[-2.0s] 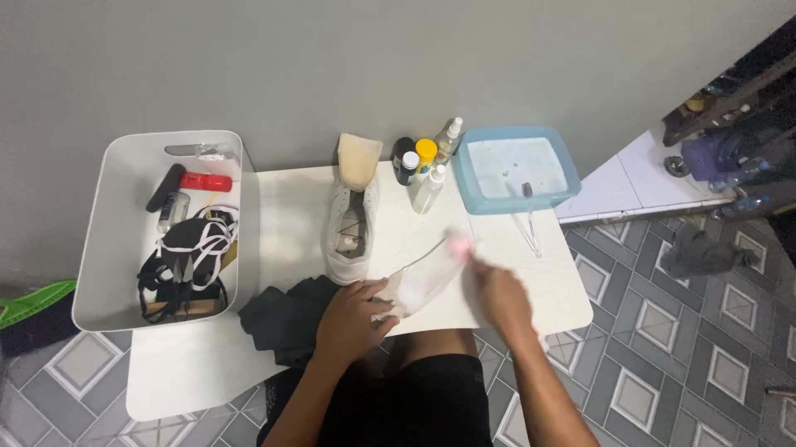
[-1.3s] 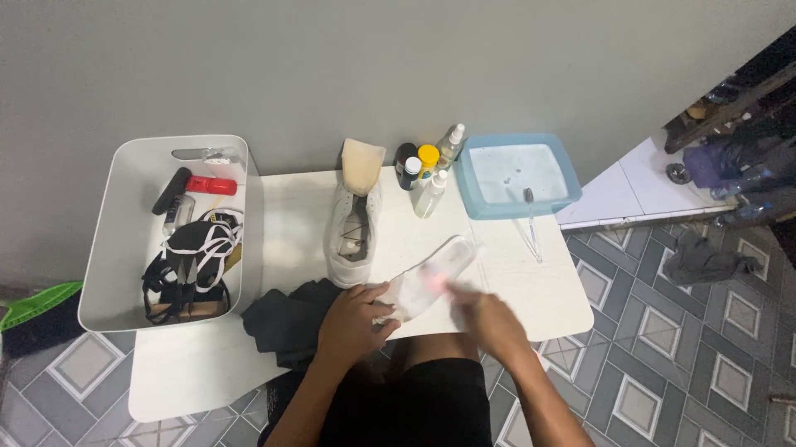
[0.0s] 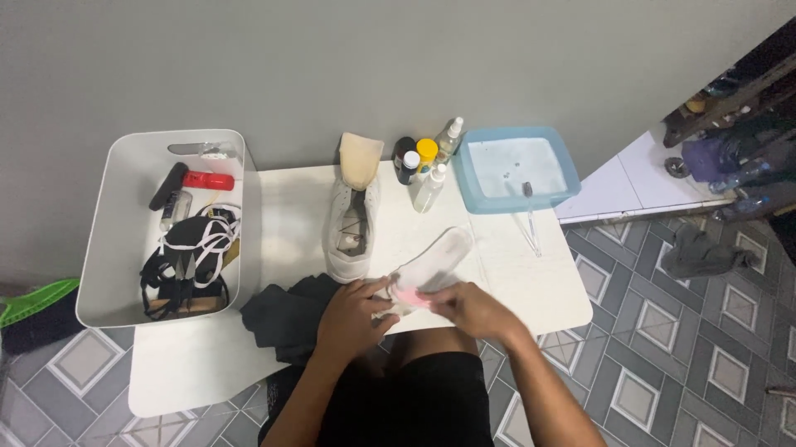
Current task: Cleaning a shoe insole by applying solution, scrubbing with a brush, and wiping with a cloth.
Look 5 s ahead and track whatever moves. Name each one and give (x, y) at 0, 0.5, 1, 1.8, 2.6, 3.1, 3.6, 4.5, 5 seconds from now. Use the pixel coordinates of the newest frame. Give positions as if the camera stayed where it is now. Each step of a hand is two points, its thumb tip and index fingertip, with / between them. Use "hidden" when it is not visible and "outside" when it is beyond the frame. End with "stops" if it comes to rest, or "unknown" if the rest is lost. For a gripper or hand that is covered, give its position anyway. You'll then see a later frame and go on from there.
pink long-handled brush: (458, 308) (490, 269) (460, 304) (503, 275) (471, 303) (487, 275) (467, 287) (457, 306) (520, 267)
right hand: (424, 303)/(410, 297) (480, 264)/(469, 250) (434, 298)/(420, 295) (492, 274)/(478, 257) (455, 299)/(438, 294) (474, 275)/(456, 262) (455, 285)/(444, 286) (432, 304)/(421, 308) (517, 271)/(513, 246)

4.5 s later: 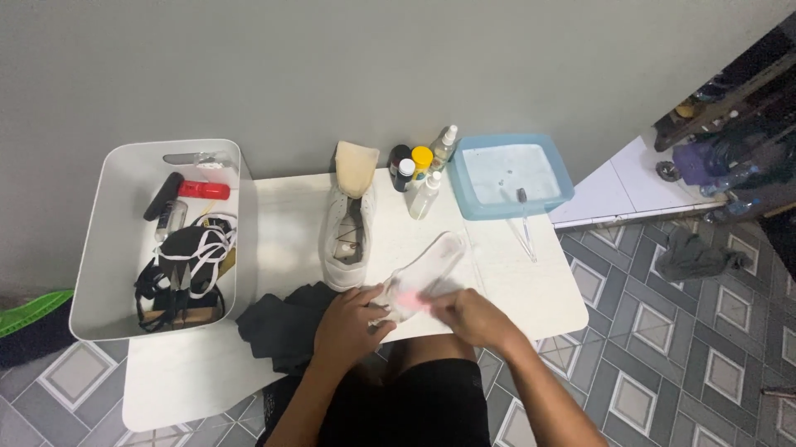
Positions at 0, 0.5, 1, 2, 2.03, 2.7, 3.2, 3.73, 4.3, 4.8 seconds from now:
white shoe insole: (418, 276) (416, 281) (416, 281) (409, 280) (419, 272) (411, 283) (405, 285) (402, 289) (390, 290) (395, 282)
pink long-handled brush: (454, 312) (516, 272) (515, 270) (499, 281) stops
dark grey cloth: (284, 325) (284, 325) (296, 334) (413, 290) (399, 292) (453, 254) (442, 265) (443, 330) (485, 311) (403, 360)
left hand: (393, 327)/(389, 315) (388, 339)/(380, 315) (288, 346)/(275, 331) (380, 311)/(368, 302) (378, 312)/(367, 303) (369, 315)/(367, 305) (368, 315)/(365, 305) (366, 316)/(363, 316) (329, 345)/(321, 343) (350, 322)/(346, 324)
right hand: (430, 310)/(418, 315) (514, 276)/(509, 251) (506, 267)/(516, 250) (414, 311)/(419, 269) (404, 313)/(408, 268) (445, 273)/(448, 234) (438, 274)/(445, 246) (442, 324)/(441, 295) (412, 284)/(427, 254) (401, 371)/(385, 344)

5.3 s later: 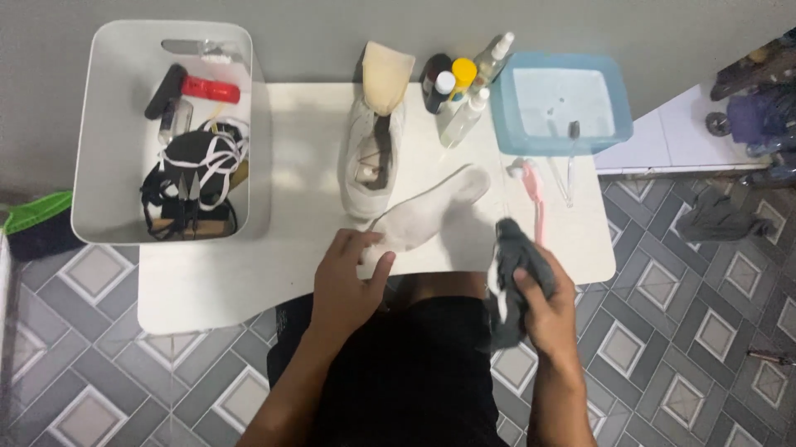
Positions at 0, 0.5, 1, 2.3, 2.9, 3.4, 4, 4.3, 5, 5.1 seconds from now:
white shoe insole: (420, 215) (425, 221) (439, 225) (446, 243) (437, 244) (432, 226) stops
dark grey cloth: (512, 283) (353, 223) (312, 245) (305, 216) stops
white spray bottle: (463, 119) (463, 119) (463, 119) (463, 119) (463, 119) (463, 119) (501, 162) (479, 227) (486, 225) (493, 223)
left hand: (392, 251)/(380, 239) (346, 256)/(335, 225) (312, 272)/(290, 234) (384, 289)/(369, 266) (376, 276)/(372, 257) (363, 251)/(354, 238) (338, 228)/(335, 225) stops
right hand: (517, 272)/(520, 241) (436, 221)/(431, 178) (456, 235)/(451, 207) (486, 200)/(487, 213) (504, 208)/(493, 216) (469, 176)/(516, 132) (488, 154)/(544, 110) (474, 246)/(481, 201) (482, 244)/(486, 211) (493, 245)/(498, 207)

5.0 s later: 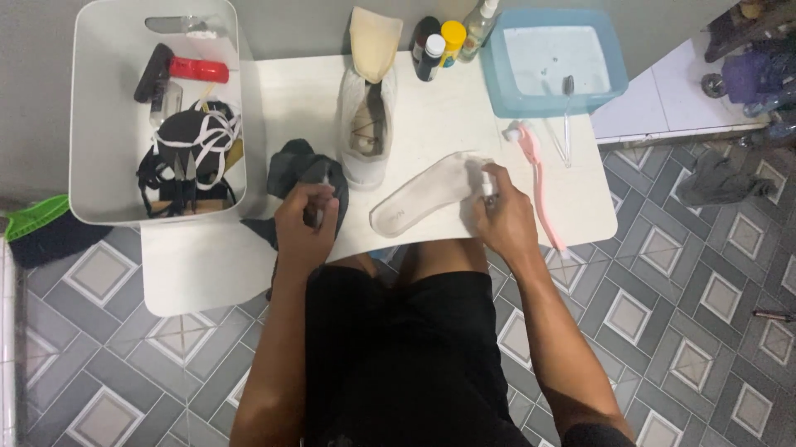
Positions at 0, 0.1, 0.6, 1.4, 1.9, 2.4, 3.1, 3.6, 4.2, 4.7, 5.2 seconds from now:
pink long-handled brush: (539, 186) (539, 186) (539, 186) (539, 186) (539, 186) (539, 186) (543, 183) (618, 80) (594, 71) (623, 71) (608, 100)
white spray bottle: (483, 184) (490, 182) (477, 194) (497, 197) (496, 190) (452, 86) (445, 87) stops
left hand: (334, 197)/(331, 193) (334, 198)/(333, 193) (333, 198)/(334, 191) (334, 195)/(339, 192) (335, 197)/(339, 194) (340, 198)/(345, 192) (376, 218)/(367, 206) (413, 293)/(409, 272) (413, 272)/(412, 243) (366, 214)/(363, 200) (372, 215)/(367, 202)
right hand: (480, 204)/(482, 170) (492, 205)/(494, 166) (469, 213)/(471, 179) (494, 187)/(487, 220) (493, 172)/(486, 199) (442, 75)/(447, 59) (539, 189)/(541, 189) (623, 79)/(610, 83) (597, 74)/(597, 88) (628, 69)/(617, 71) (612, 101)/(605, 97)

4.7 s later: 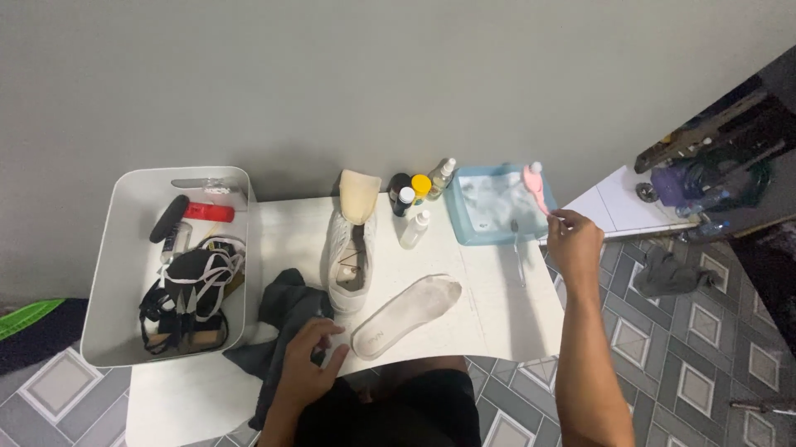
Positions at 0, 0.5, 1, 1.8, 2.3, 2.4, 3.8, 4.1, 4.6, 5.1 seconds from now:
pink long-handled brush: (552, 220) (545, 240) (545, 250) (547, 250) (456, 334) (429, 351) (442, 342) (441, 353) (471, 335) (451, 343)
left hand: (346, 346)/(344, 332) (351, 346)/(347, 334) (354, 344)/(350, 335) (356, 347)/(353, 334) (370, 363)/(365, 340) (371, 364)/(364, 345) stops
right hand: (555, 220)/(549, 219) (548, 242)/(543, 237) (549, 251)/(540, 244) (551, 255)/(543, 244) (452, 340)/(445, 330) (432, 352)/(427, 346) (439, 340)/(434, 339) (447, 354)/(444, 354) (468, 344)/(466, 341) (446, 345)/(440, 344)

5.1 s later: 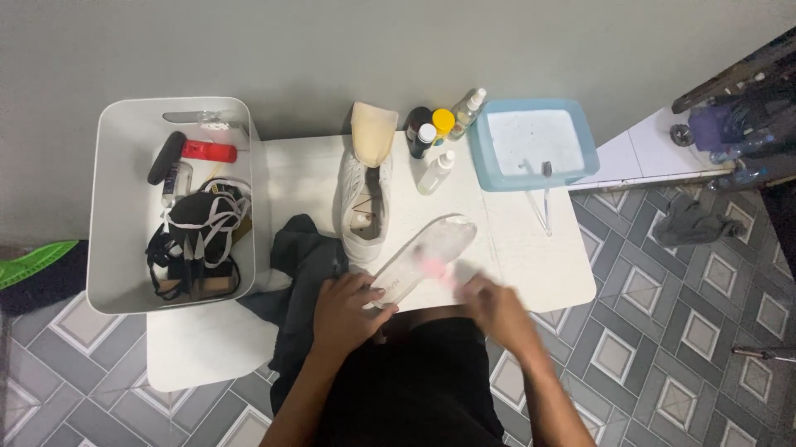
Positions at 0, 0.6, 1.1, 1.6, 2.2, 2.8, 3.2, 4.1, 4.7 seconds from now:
pink long-handled brush: (473, 292) (443, 290) (466, 253) (456, 291) (461, 301) (471, 284) (443, 297) (450, 284) (471, 260)
left hand: (391, 307)/(382, 296) (394, 306)/(381, 298) (394, 305)/(382, 297) (393, 302)/(383, 295) (393, 301)/(382, 295) (392, 303)/(383, 295) (393, 302)/(382, 292) (389, 301)/(367, 280) (388, 300)/(369, 279)
right hand: (467, 294)/(459, 292) (446, 282)/(441, 285) (457, 259)/(456, 260) (456, 291)/(448, 287) (464, 291)/(459, 294) (473, 288)/(467, 286) (444, 293)/(435, 293) (446, 301)/(436, 289) (469, 275)/(459, 270)

